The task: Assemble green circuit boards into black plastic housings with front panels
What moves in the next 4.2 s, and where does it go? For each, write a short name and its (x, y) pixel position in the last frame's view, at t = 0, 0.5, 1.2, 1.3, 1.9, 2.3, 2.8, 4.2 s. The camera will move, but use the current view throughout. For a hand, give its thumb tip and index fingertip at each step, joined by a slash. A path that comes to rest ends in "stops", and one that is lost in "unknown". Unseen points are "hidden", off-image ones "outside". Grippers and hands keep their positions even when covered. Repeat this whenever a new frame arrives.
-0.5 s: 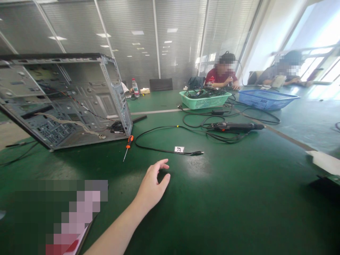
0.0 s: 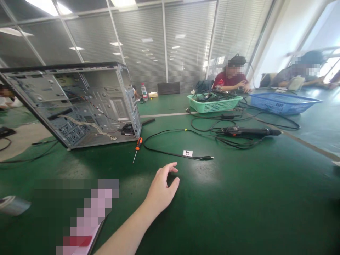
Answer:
black plastic housing with front panel: (300, 194) (259, 185) (180, 176) (181, 177) (182, 179) (191, 174) (188, 173) (184, 189)
green circuit board: hidden (256, 177) (181, 170) (182, 170) hidden hidden hidden (191, 186)
left hand: (176, 179)/(177, 165) (180, 183)/(180, 164) (180, 181)/(172, 171) (180, 180)/(171, 173) (173, 170)/(172, 169) (178, 168)/(180, 175) (172, 166)/(177, 170) (191, 200)/(186, 182)

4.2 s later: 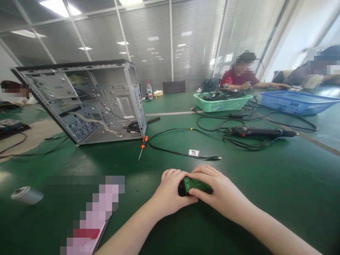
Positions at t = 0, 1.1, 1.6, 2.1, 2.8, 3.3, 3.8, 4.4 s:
black plastic housing with front panel: (190, 188) (200, 184) (200, 184) (200, 183) (200, 185) (197, 176) (196, 173) (200, 174)
left hand: (197, 200)/(192, 181) (196, 200)/(190, 179) (195, 199)/(190, 178) (195, 198)/(190, 179) (184, 167)/(181, 182) (178, 161)/(177, 181) (178, 160)/(180, 177) (182, 166)/(188, 173)

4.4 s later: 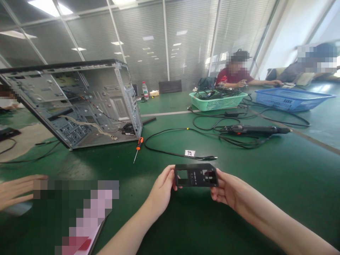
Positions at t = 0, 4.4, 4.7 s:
left hand: (177, 169)/(183, 176) (173, 177)/(179, 170) (180, 179)/(183, 168)

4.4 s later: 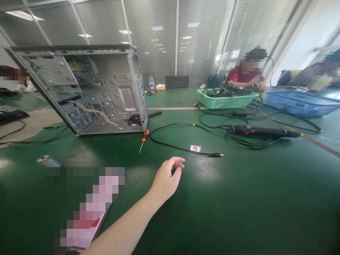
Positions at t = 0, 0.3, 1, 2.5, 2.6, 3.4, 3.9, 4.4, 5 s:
black plastic housing with front panel: hidden hidden (195, 176) (200, 171) (200, 170) (197, 173) (195, 170) (196, 167) (197, 168)
left hand: (179, 169)/(185, 162) (186, 171)/(188, 160) (194, 183)/(187, 166) (178, 159)/(186, 175) (178, 158)/(186, 171) (176, 154)/(182, 165) (194, 175)/(188, 161) (190, 180)/(189, 162) (187, 172)/(183, 157)

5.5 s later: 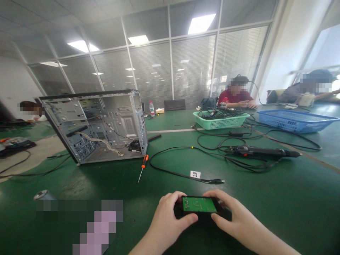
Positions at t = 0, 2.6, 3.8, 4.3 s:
black plastic housing with front panel: (201, 209) (201, 209) (196, 202) (200, 203)
left hand: (196, 217)/(187, 201) (194, 224)/(190, 200) (185, 198)/(183, 193) (181, 193)/(185, 208)

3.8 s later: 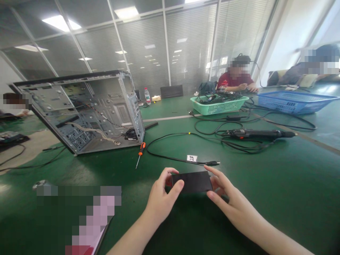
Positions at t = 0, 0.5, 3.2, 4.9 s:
left hand: (181, 180)/(178, 175) (177, 175)/(180, 189) (183, 190)/(188, 181) (184, 190)/(188, 182)
right hand: (208, 189)/(204, 168) (208, 177)/(201, 182) unknown

